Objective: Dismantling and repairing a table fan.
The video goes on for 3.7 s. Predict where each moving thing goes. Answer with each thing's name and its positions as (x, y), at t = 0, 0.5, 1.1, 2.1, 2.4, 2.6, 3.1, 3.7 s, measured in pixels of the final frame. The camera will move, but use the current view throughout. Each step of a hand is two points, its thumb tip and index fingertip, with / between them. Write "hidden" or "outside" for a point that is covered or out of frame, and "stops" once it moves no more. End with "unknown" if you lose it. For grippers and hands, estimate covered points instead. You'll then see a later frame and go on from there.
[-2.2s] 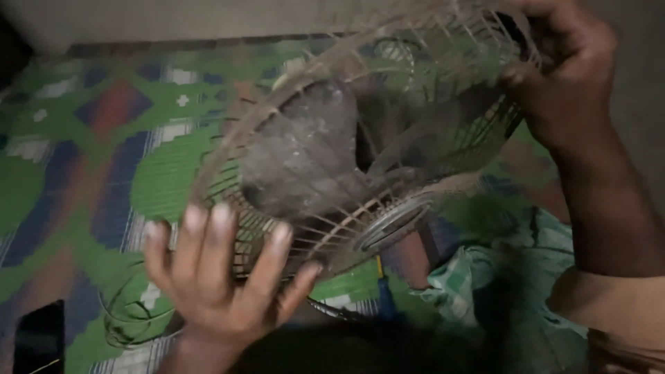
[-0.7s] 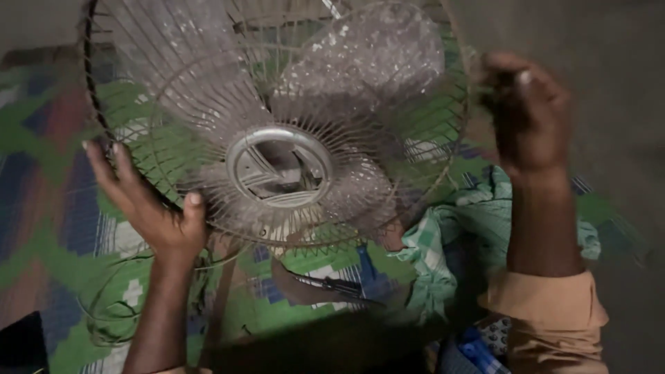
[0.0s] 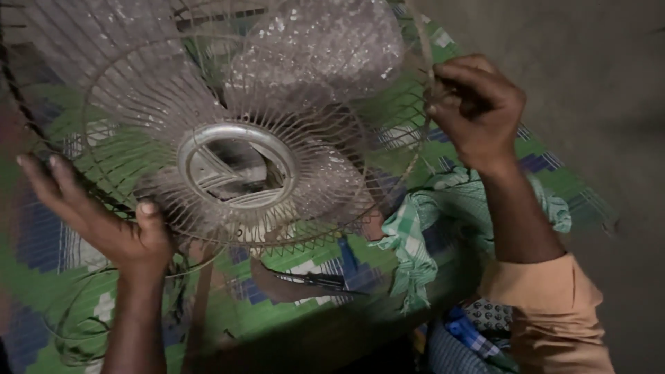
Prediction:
round wire front fan guard: (235, 140) (226, 139) (229, 140) (226, 141) (231, 139) (233, 139) (236, 133) (248, 157)
table fan with grey blades: (234, 119) (224, 120) (228, 119) (224, 121) (228, 119) (229, 118) (231, 113) (238, 149)
left hand: (146, 206)/(60, 168) (138, 207)/(53, 167) (138, 205)/(52, 167) (133, 209)/(50, 171) (139, 207)/(56, 168) (142, 203)/(60, 167) (141, 205)/(56, 167) (140, 240)/(69, 233)
right hand: (436, 92)/(440, 70) (445, 49)/(445, 45) (438, 58)/(433, 43) (428, 89)/(428, 81) (430, 90)/(431, 87) (431, 88)/(433, 84) (455, 55)/(456, 55) (452, 146)/(465, 117)

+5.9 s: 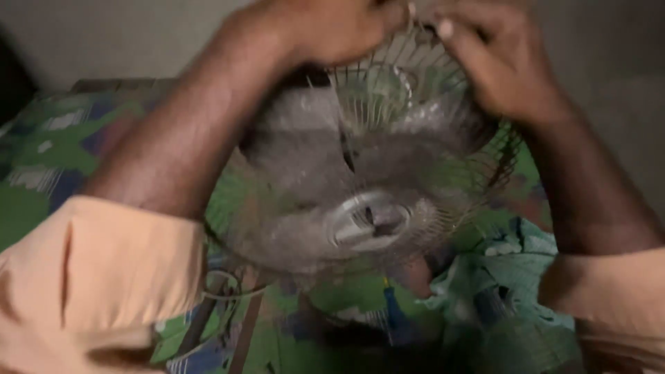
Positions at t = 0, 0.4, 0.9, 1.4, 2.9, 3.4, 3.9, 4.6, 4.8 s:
round wire front fan guard: (367, 197) (382, 190) (393, 184) (387, 185) (377, 182) (373, 185) (379, 187) (390, 187) (403, 179)
table fan with grey blades: (351, 171) (359, 168) (357, 164) (353, 169) (337, 180) (340, 179) (340, 184) (356, 177) (365, 171)
left hand: (404, 7)/(387, 8) (431, 23)/(422, 34) (452, 38)/(435, 22) (453, 51)/(424, 44) unknown
right hand: (450, 25)/(430, 22) (472, 62)/(456, 30) (477, 65)/(453, 27) (449, 98)/(447, 41) (425, 112)/(436, 68) (417, 109)/(435, 72) (411, 112)/(426, 55) (425, 110)/(448, 45) (437, 116)/(459, 38)

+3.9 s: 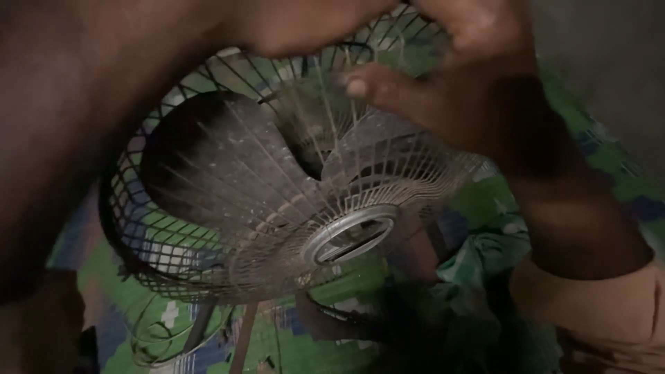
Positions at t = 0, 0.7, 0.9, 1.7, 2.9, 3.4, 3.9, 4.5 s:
round wire front fan guard: (332, 203) (346, 205) (352, 207) (361, 211) (448, 348) outside outside (389, 367)
table fan with grey blades: (312, 175) (330, 165) (335, 162) (332, 148) (305, 217) stops
left hand: outside/(379, 23) outside outside (277, 311)/(209, 288) outside/(244, 322) outside/(277, 359) outside/(293, 371) (275, 369)/(275, 338)
right hand: (372, 97)/(383, 7) (390, 94)/outside (402, 107)/outside (445, 101)/outside (617, 315)/(568, 268) outside outside outside

